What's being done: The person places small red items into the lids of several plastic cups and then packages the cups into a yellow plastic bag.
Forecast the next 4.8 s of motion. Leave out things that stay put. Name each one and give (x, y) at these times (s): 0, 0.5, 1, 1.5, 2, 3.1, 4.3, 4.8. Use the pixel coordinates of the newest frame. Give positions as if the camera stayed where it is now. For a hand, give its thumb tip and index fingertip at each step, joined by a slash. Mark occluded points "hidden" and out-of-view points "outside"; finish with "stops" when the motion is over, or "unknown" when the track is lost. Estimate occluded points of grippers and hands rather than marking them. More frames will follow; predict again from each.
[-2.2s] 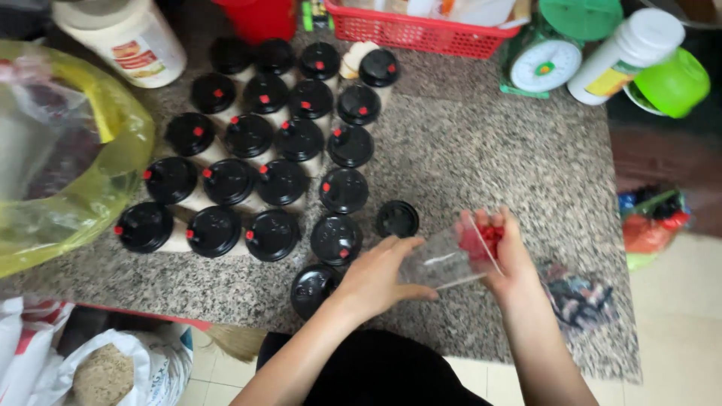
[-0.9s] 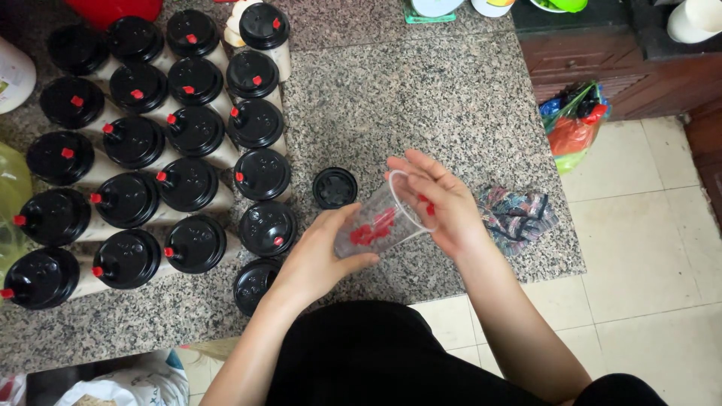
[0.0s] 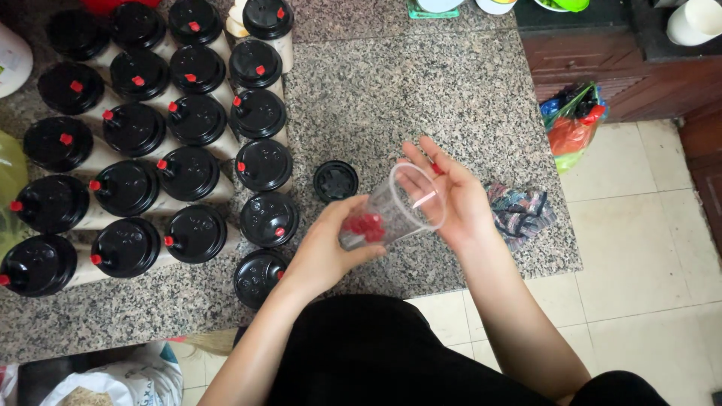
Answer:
clear plastic cup: (395, 210) (393, 211) (387, 205) (384, 192) (418, 181) (463, 210) stops
bunch of red lid stoppers: (364, 226) (353, 223) (357, 212) (380, 210) (409, 186) (417, 209) stops
small red lid stopper: hidden hidden hidden hidden hidden hidden (182, 14) (163, 23)
left hand: (382, 254)/(363, 197) (376, 256)/(351, 167) (365, 248)/(354, 183) (397, 232)/(367, 195) (413, 217)/(377, 181) (141, 226)/(169, 217) outside/(4, 192) (19, 210)/(28, 194)
right hand: (444, 153)/(420, 140) (407, 186)/(403, 180) (423, 173)/(397, 179) (452, 185)/(434, 165) (486, 188)/(471, 174) (130, 238)/(91, 212) (148, 8)/(149, 1) (123, 17)/(124, 18)

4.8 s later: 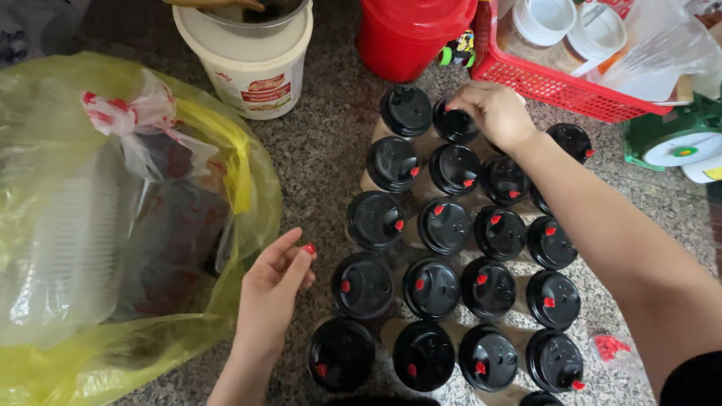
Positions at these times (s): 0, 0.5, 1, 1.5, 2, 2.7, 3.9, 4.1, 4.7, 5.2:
black cup lid: (580, 313) (580, 313) (580, 313) (580, 313) (580, 313) (580, 313) (580, 313) (591, 318) outside outside
bunch of red lid stoppers: (609, 346) (609, 346) (609, 346) (609, 346) (609, 346) (609, 346) (609, 346) (609, 346) (609, 346) (642, 333)
small red lid stopper: (309, 248) (312, 259) (329, 207) hidden hidden hidden (391, 84) stops
left hand: (303, 255)/(299, 235) (308, 262)/(312, 253) (325, 210)/(324, 200) (384, 71)/(383, 71) (377, 78)/(381, 77) (374, 84)/(375, 80) (448, 335)/(444, 313) (551, 378)/(553, 357) outside/(672, 392) (624, 363)/(592, 337)
right hand: (455, 105)/(453, 105) (467, 115)/(449, 109) (458, 122)/(456, 83) (453, 136)/(458, 111) (453, 138)/(457, 113) (449, 138)/(455, 115) (526, 270)/(549, 228) (528, 300)/(541, 257) outside (671, 365)/(710, 336)

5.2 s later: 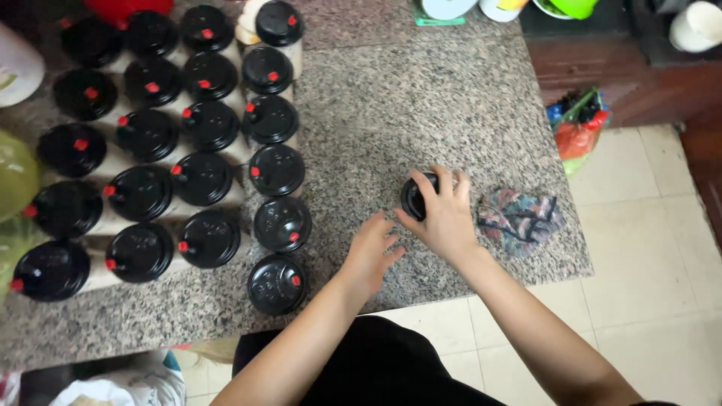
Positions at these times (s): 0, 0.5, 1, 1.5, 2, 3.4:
clear plastic cup: (422, 201) (448, 176) outside outside outside hidden
black cup lid: (423, 195) (498, 179) outside outside outside outside
bunch of red lid stoppers: (402, 201) (388, 186) outside outside outside hidden
yellow plastic bag: (17, 203) (17, 203) (17, 203) (17, 203) outside outside
left hand: (387, 227)/(380, 214) (361, 284)/(335, 221) outside outside outside outside
right hand: (398, 213)/(413, 172) (464, 198)/(494, 162) outside outside outside outside

